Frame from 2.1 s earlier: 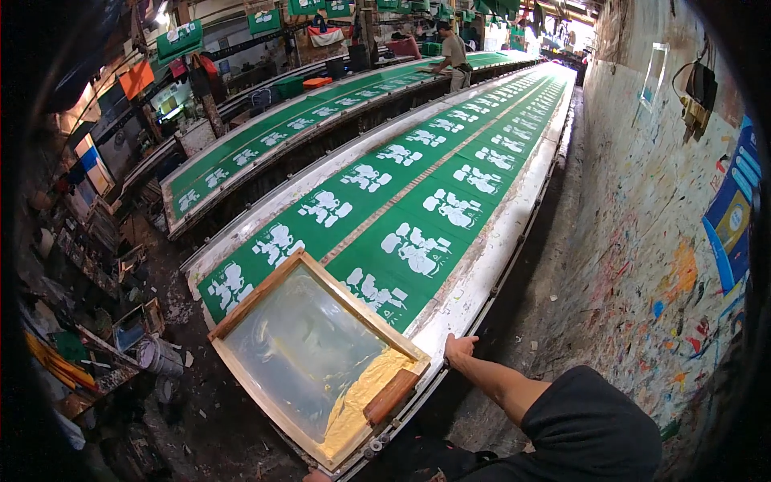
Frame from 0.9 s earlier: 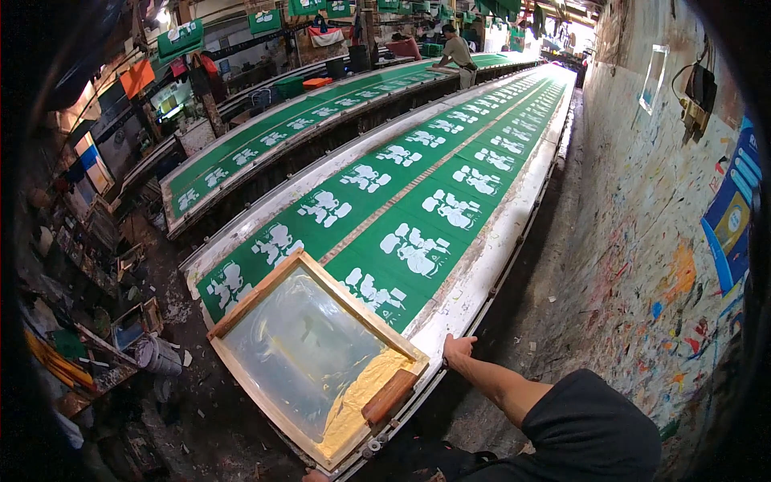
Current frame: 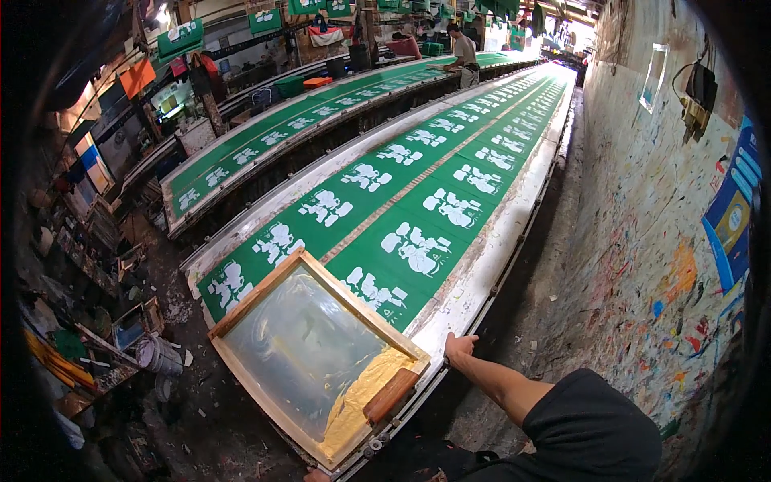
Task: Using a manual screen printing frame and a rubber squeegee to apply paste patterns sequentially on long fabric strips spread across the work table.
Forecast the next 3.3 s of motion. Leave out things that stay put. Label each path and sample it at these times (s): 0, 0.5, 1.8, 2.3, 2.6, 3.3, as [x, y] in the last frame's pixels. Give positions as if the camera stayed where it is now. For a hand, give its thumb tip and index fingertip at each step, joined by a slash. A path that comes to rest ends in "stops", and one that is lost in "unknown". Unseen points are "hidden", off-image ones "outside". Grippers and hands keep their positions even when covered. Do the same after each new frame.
left hand: [323, 468]/[320, 478] [314, 467]/[322, 477] [307, 467]/[317, 480] [310, 469]/[323, 479] [323, 474]/outside [291, 465]/[287, 479]

